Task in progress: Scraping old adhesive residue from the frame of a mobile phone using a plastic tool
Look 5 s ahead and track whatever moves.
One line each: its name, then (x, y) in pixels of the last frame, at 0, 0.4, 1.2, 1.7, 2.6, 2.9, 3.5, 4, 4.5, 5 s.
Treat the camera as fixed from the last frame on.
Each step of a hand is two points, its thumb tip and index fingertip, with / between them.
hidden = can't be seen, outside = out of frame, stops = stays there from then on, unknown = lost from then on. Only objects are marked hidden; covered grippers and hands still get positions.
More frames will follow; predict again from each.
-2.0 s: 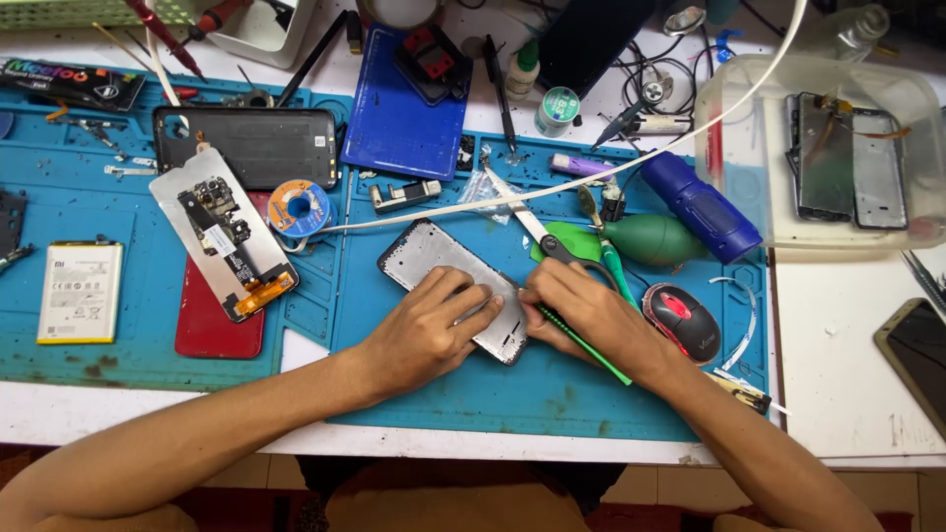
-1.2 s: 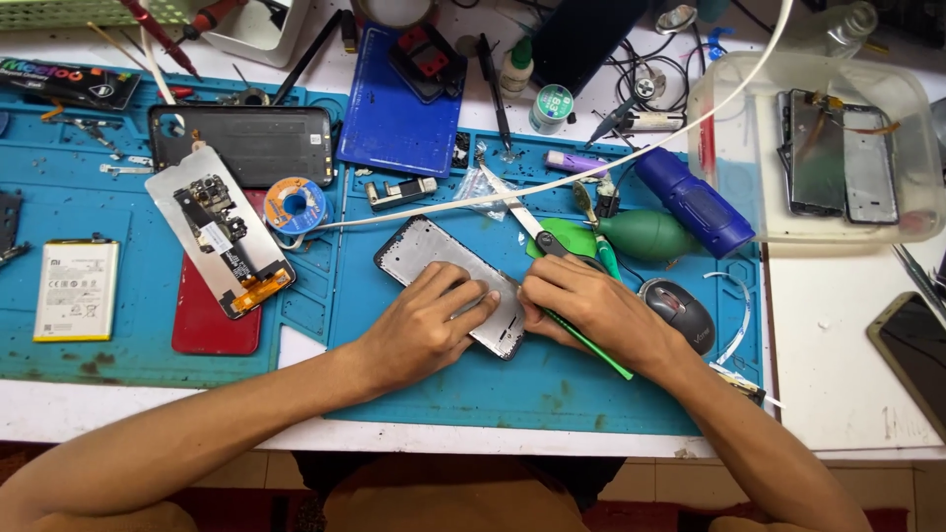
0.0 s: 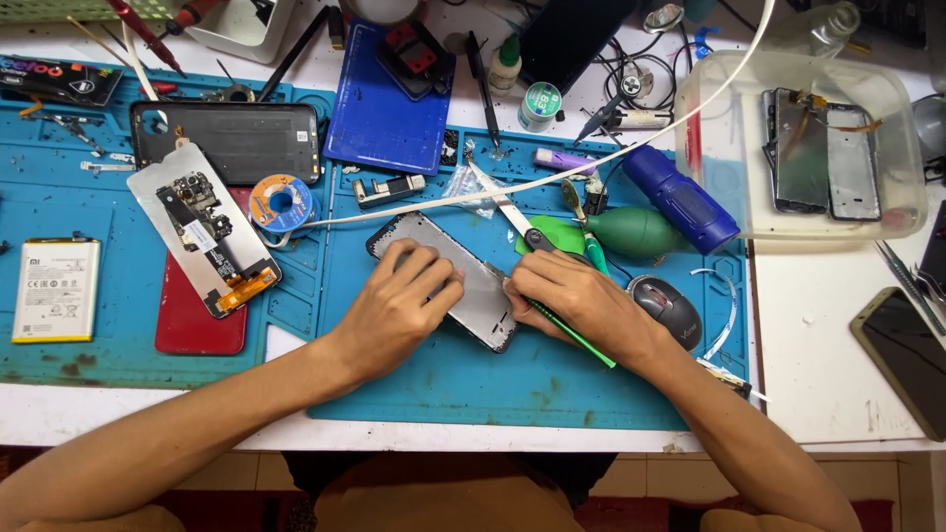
silver and black phone frame: (445, 282) (460, 292) stops
left hand: (449, 276)/(459, 286) (466, 288)/(471, 302) (458, 286)/(469, 292) stops

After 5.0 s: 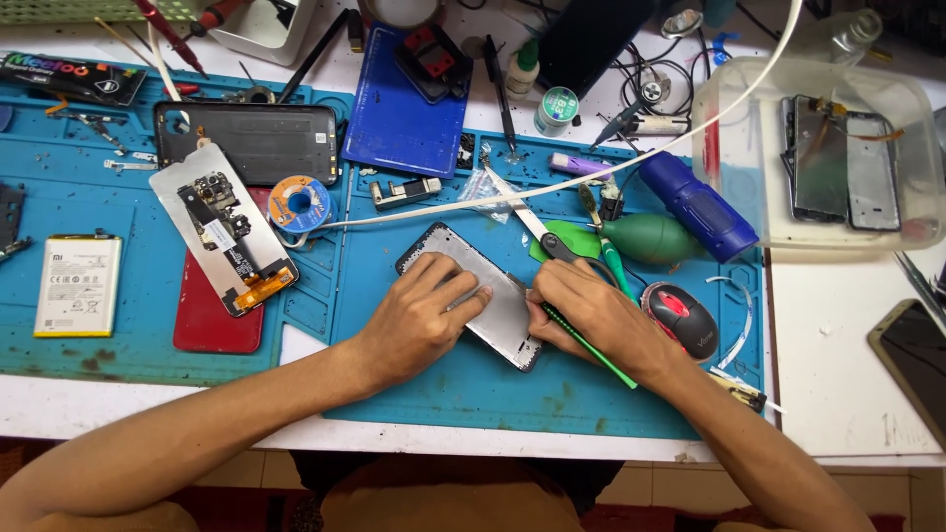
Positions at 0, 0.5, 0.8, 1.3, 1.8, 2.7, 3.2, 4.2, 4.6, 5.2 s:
green-handled scraping tool: (581, 340) (577, 339) (573, 338) (577, 342) (571, 344) (575, 341) (575, 340) (571, 350) (571, 341) (561, 331)

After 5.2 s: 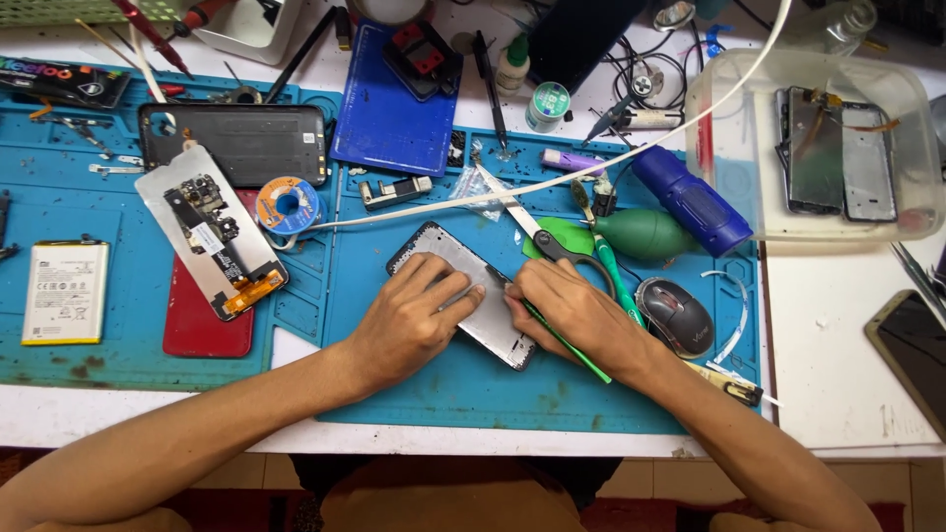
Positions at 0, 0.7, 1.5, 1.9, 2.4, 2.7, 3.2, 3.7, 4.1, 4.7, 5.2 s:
green-handled scraping tool: (553, 330) (563, 335) (568, 336) (570, 342) (578, 343) (559, 331) stops

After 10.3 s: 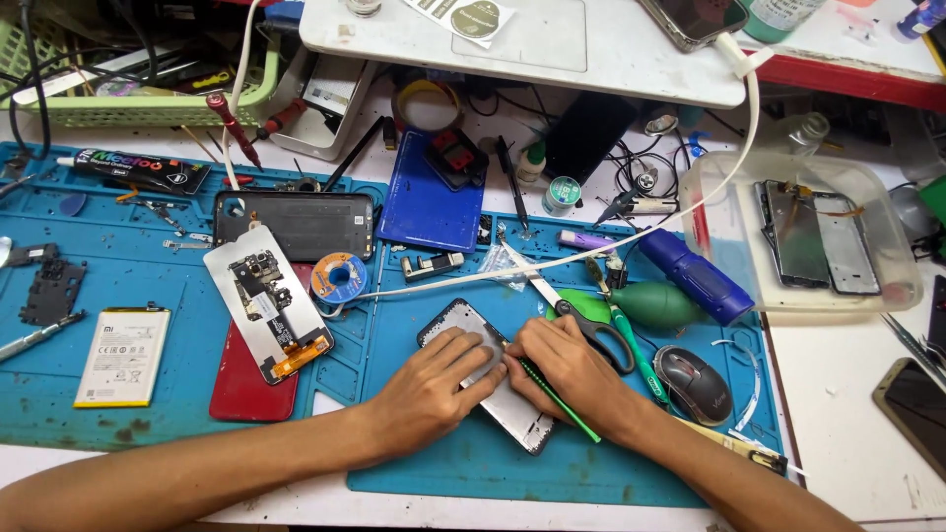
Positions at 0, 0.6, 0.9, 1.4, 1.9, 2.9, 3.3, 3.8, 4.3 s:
green-handled scraping tool: (553, 395) (563, 405) (566, 405) (568, 409) (561, 402) (558, 399) (560, 401) (558, 400) (564, 383)
right hand: (506, 361)/(520, 364) (514, 367)/(529, 373) (517, 367)/(530, 374) (517, 367)/(531, 375) (515, 362)/(526, 372) (514, 360)/(525, 371) (513, 364)/(527, 374) (513, 360)/(525, 371) (520, 346)/(520, 349)

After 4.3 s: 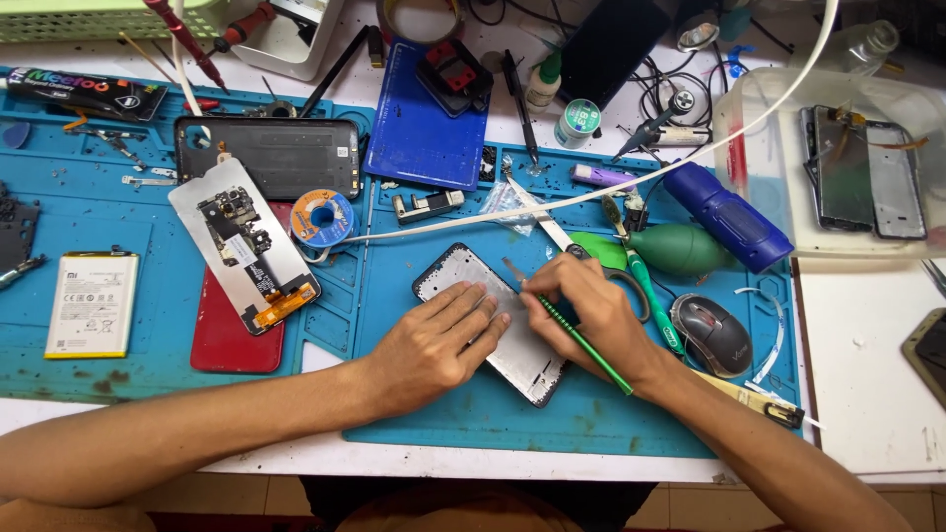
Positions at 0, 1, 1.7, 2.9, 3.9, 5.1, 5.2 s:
right hand: (527, 293)/(528, 296) (523, 306)/(534, 312) (522, 305)/(534, 314) (521, 304)/(532, 312) (524, 306)/(536, 317) stops

